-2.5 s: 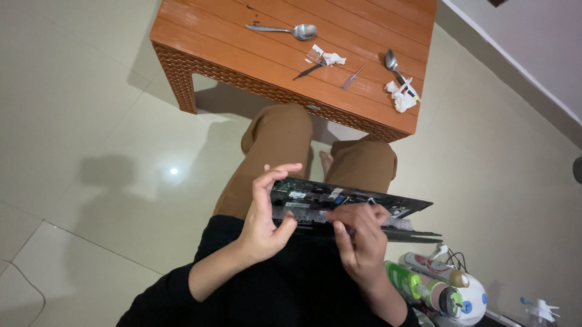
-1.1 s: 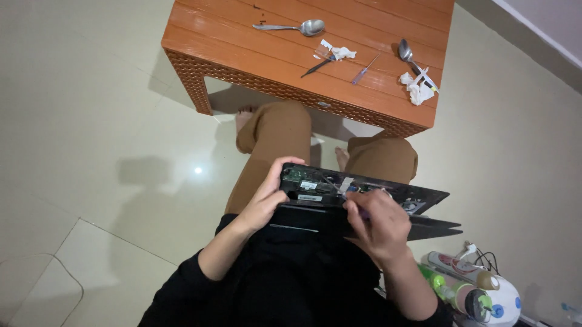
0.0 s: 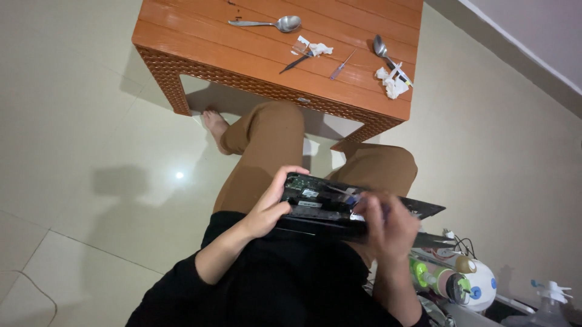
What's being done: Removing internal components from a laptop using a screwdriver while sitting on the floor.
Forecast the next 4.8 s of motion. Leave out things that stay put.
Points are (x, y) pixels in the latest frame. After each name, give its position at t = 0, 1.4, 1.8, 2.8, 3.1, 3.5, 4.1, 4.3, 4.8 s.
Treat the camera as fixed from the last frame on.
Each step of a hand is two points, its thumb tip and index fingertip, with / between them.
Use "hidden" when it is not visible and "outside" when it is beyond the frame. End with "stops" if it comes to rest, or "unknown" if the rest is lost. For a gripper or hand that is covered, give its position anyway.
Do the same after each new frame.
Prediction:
longer purple-handled screwdriver: (362, 199) (362, 206) (364, 205) (388, 164) (398, 173) (378, 185) (365, 190) (363, 195) (357, 200)
small clear purple screwdriver: (342, 65) (342, 65) (342, 65) (354, 52) (365, 53) (310, 183) (298, 190) stops
left hand: (290, 212)/(308, 171) (287, 214)/(305, 174) (285, 215)/(304, 175) (349, 74)/(346, 57) (350, 62)/(356, 50) (281, 199)/(291, 185) (279, 205)/(285, 189) stops
right hand: (368, 198)/(363, 198) (373, 203)/(359, 200) (372, 202)/(357, 198) (381, 200)/(377, 177) (397, 202)/(388, 181) (405, 188)/(381, 177) (382, 192)/(373, 191) (377, 199)/(368, 197) (366, 208)/(360, 202)

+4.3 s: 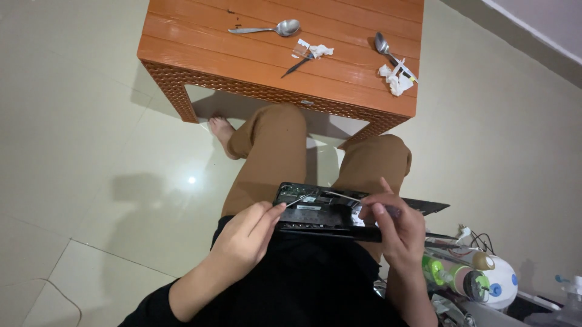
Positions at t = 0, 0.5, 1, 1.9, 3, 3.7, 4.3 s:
longer purple-handled screwdriver: (361, 202) (355, 207) (359, 204) (363, 205) (349, 210) (341, 215) (350, 218)
small clear purple screwdriver: (290, 203) (292, 204) (294, 206) (288, 208) (273, 206) stops
left hand: (276, 220)/(281, 203) (274, 219)/(281, 203) (278, 221)/(284, 205) (270, 222)/(277, 207) (258, 218)/(263, 206) (264, 217)/(268, 203) (265, 215)/(269, 204)
right hand: (376, 206)/(366, 203) (365, 215)/(358, 210) (371, 210)/(362, 205) (381, 207)/(374, 207) (357, 219)/(352, 215) (349, 226)/(344, 221) (355, 224)/(353, 222)

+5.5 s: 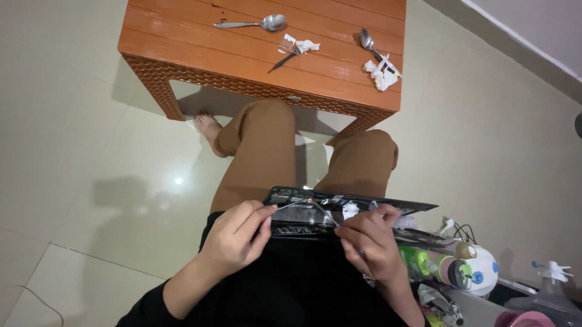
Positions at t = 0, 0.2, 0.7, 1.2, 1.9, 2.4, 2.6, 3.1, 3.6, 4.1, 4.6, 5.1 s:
right hand: (340, 240)/(338, 231) (330, 244)/(326, 236) (341, 239)/(338, 233) (343, 235)/(340, 231) (342, 234)/(340, 229) (341, 236)/(338, 231) (332, 238)/(331, 229) (330, 247)/(333, 235) (327, 241)/(326, 230) (327, 238)/(326, 229) (333, 237)/(331, 229) (340, 234)/(337, 231)

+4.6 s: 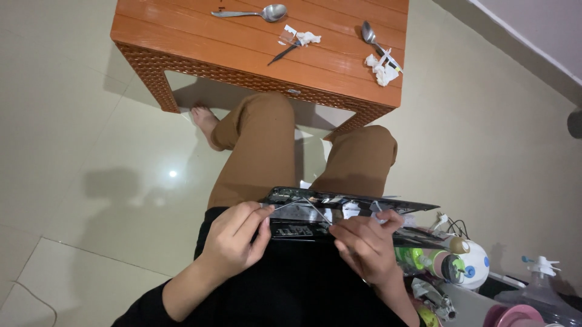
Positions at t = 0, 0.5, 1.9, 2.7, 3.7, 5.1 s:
black opened laptop: (338, 213) (336, 213) (338, 212) (322, 219) (320, 215) (330, 218)
longer purple-handled screwdriver: (330, 223) (334, 223) (332, 223) (322, 212) (319, 207) (331, 207)
small clear purple screwdriver: (278, 208) (277, 208) (277, 206) (274, 211) (263, 210) (265, 213)
left hand: (264, 219)/(268, 207) (264, 218)/(268, 208) (264, 215)/(268, 207) (265, 218)/(268, 210) (255, 218)/(257, 211) (260, 216)/(263, 212)
right hand: (333, 237)/(332, 230) (341, 235)/(338, 231) (335, 234)/(335, 230) (328, 210)/(320, 213) (328, 206)/(321, 211) (349, 210)/(337, 210)

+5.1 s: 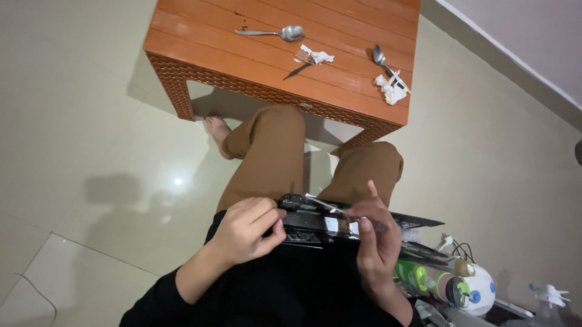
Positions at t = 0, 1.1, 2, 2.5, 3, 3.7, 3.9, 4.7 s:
black opened laptop: (344, 223) (356, 221) (355, 222) (354, 224) stops
longer purple-handled screwdriver: (345, 213) (334, 229) (328, 229) (335, 235) (333, 235) (322, 234) (338, 229) (345, 243)
right hand: (362, 217)/(350, 216) (334, 236)/(335, 231) (327, 243)/(327, 237) (338, 245)/(337, 242) (335, 244)/(335, 241) (326, 242)/(325, 238) (341, 234)/(340, 232) (348, 250)/(349, 250)

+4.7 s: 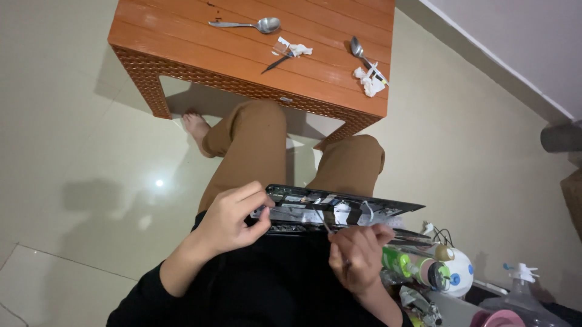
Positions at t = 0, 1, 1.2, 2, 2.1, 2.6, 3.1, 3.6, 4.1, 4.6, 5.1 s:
black opened laptop: (333, 213) (335, 212) (334, 212) (334, 211) (332, 214) (333, 212) (336, 211) (337, 213) (339, 213) (344, 210) (343, 209)
longer purple-handled screwdriver: (328, 231) (320, 221) (321, 223) (319, 220) (329, 240) (344, 215) (354, 215) (359, 210) (359, 208) (379, 212) (399, 215)
small clear purple screwdriver: (269, 208) (270, 207) (270, 207) (268, 206) (269, 206) (268, 203) (267, 203) (270, 205) (305, 198) stops
left hand: (264, 211)/(270, 205) (264, 212)/(269, 205) (264, 211)/(269, 204) (263, 209)/(267, 204) (262, 209)/(267, 205) (262, 206)/(268, 200) (264, 199)/(269, 205) (264, 201)/(270, 204) (298, 197)/(300, 199) stops
right hand: (332, 238)/(332, 237) (321, 229)/(321, 227) (323, 228)/(322, 226) (317, 229)/(318, 226) (335, 246)/(332, 243) (344, 217)/(345, 215) (360, 216)/(350, 211) (366, 207)/(356, 205) (365, 207)/(354, 205) (386, 212)/(374, 209) (403, 209)/(399, 209)

